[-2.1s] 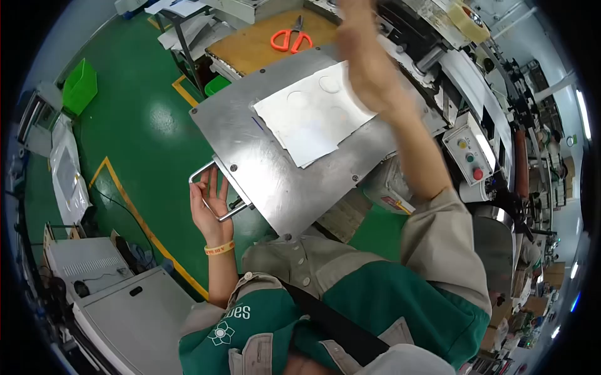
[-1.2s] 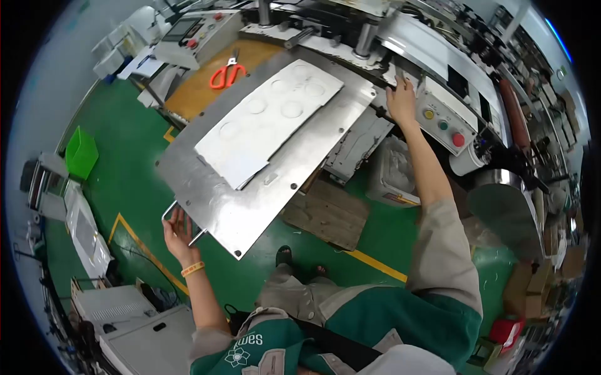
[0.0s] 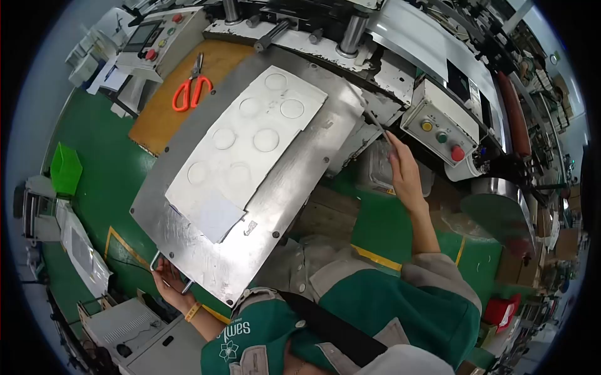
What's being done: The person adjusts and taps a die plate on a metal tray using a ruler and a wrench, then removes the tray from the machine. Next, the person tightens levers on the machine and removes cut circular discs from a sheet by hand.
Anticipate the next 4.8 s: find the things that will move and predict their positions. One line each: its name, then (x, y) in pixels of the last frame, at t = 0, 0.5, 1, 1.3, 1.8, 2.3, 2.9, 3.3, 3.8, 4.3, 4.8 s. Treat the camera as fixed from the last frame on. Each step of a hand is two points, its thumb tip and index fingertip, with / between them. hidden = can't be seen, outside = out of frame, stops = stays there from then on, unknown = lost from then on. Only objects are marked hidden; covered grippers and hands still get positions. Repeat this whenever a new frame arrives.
steel ruler: (376, 120) (351, 134) (354, 135) (354, 134) (359, 142) (265, 258) stops
left hand: (152, 272)/(162, 264) (152, 272)/(160, 263) (152, 271)/(161, 266) (152, 273)/(160, 266) (153, 272)/(163, 267) (153, 273)/(163, 272) (154, 273)/(164, 267) (150, 259)/(133, 245) (204, 220)/(179, 186) stops
right hand: (393, 155)/(391, 137) (374, 162)/(372, 143) (373, 161)/(372, 142) (374, 160)/(372, 141) (375, 173)/(375, 152) (295, 282)/(292, 266) stops

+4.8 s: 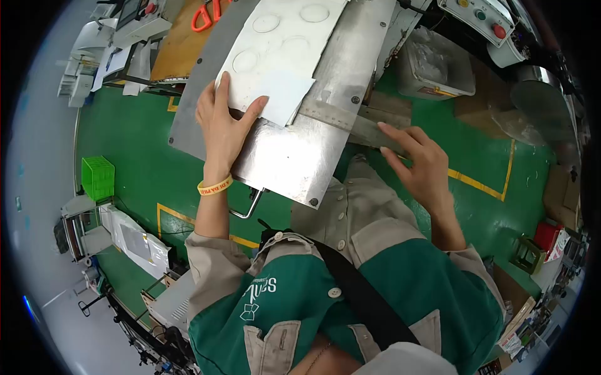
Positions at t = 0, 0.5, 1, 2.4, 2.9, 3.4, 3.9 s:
open-end metal wrench: hidden hidden hidden hidden hidden outside (248, 82)
left hand: (265, 104)/(225, 78) (265, 103)/(224, 78) (265, 103)/(223, 77) (264, 98)/(223, 74) (269, 108)/(220, 78) (272, 110)/(208, 88) (269, 111)/(186, 99)
right hand: (389, 149)/(386, 126) (389, 149)/(386, 127) (389, 150)/(386, 126) outside outside outside (288, 67)/(269, 61)

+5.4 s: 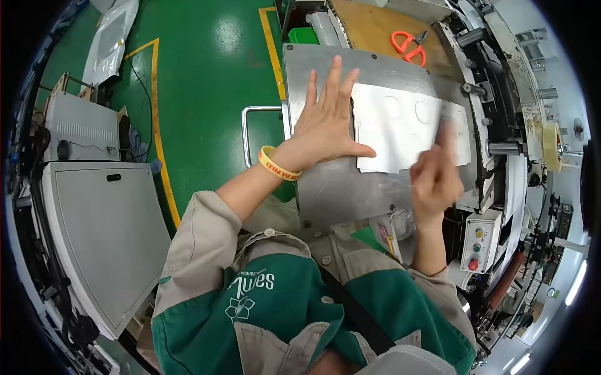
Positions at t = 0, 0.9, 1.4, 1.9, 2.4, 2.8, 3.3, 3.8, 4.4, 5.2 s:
steel ruler: hidden hidden hidden hidden hidden hidden (481, 211) (379, 222) (380, 217) (382, 218)
open-end metal wrench: (444, 122) (382, 140) (384, 114) (457, 145) (492, 177) hidden hidden hidden hidden hidden
left hand: (372, 158)/(354, 71) (370, 156)/(354, 68) (368, 160)/(351, 66) (372, 156)/(368, 74) (377, 150)/(383, 108) (377, 177)/(381, 142) (378, 173)/(390, 120) (373, 169)/(386, 119) stops
right hand: (410, 149)/(407, 122) (412, 175)/(422, 142) (404, 154)/(400, 127) (450, 185)/(456, 162) (497, 176)/(494, 174) (487, 192)/(491, 192) (474, 220)/(476, 210) (375, 257)/(389, 234) (375, 249)/(391, 229) (375, 248)/(391, 230)

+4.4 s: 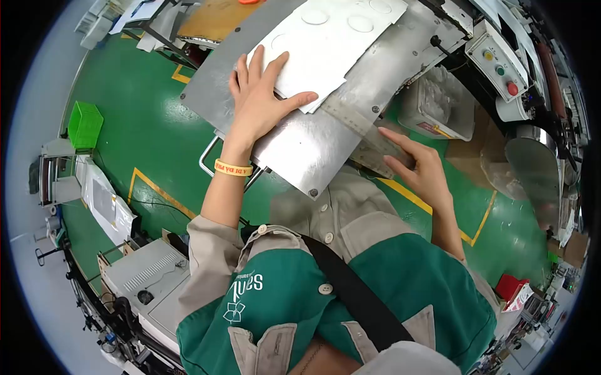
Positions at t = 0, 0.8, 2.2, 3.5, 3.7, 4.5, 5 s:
large metal tray with handle: (315, 70) (315, 70) (315, 70) (315, 70) (315, 70) (323, 62) (327, 62)
left hand: (315, 102)/(284, 59) (315, 100)/(285, 57) (315, 99)/(283, 54) (376, 211)/(368, 207) (372, 227)/(371, 219) (270, 156)/(276, 150) (269, 163)/(272, 173)
right hand: (389, 160)/(385, 130) (388, 159)/(386, 131) (395, 160)/(393, 128) outside outside (262, 71)/(238, 40) outside

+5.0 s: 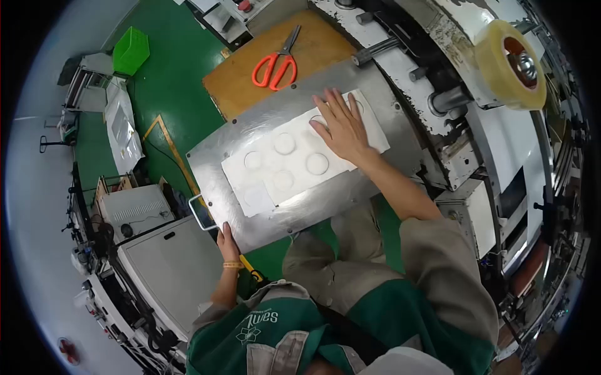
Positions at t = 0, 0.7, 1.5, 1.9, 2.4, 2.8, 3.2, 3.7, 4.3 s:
large metal tray with handle: (300, 161) (299, 159) (309, 198) (277, 163) (269, 167) (277, 179) (286, 182) (289, 162) (312, 170)
white die plate with circles: (300, 153) (302, 155) (298, 177) (274, 144) (267, 142) hidden hidden hidden hidden
left hand: (224, 224)/(229, 223) (217, 214)/(230, 230) (188, 253)/(202, 269) (147, 239)/(171, 245) (155, 248)/(164, 240) (189, 263)/(202, 265) (203, 257)/(218, 259) (205, 166)/(203, 170) (228, 161)/(218, 179)
right hand: (318, 123)/(324, 97) (416, 146)/(409, 152) (486, 151)/(463, 155) (443, 77)/(422, 82) (442, 50)/(405, 54) (342, 50)/(354, 65) (327, 76)/(342, 70) (361, 115)/(393, 104) (378, 174)/(380, 184)

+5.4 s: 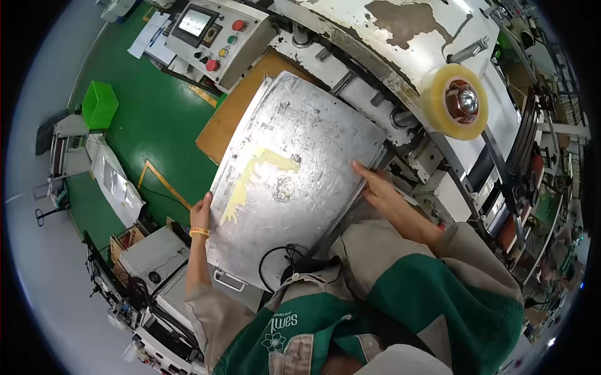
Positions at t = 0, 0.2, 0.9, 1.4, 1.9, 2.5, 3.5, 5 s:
large metal tray with handle: (289, 178) (283, 158) (282, 129) (297, 125) (298, 117) (310, 118) (288, 172) (364, 131)
left hand: (208, 192)/(211, 208) (201, 170)/(203, 187) (206, 129)/(203, 145) (220, 112)/(215, 129) (229, 99)/(221, 117) (250, 76)/(230, 87) (241, 218)/(249, 204) (357, 122)/(362, 106)
right hand: (353, 163)/(358, 159) (352, 144)/(354, 145) (359, 122)/(361, 127) (373, 108)/(373, 106) (343, 151)/(342, 154) (380, 132)/(362, 128) (336, 148)/(323, 135) (427, 211)/(442, 205)

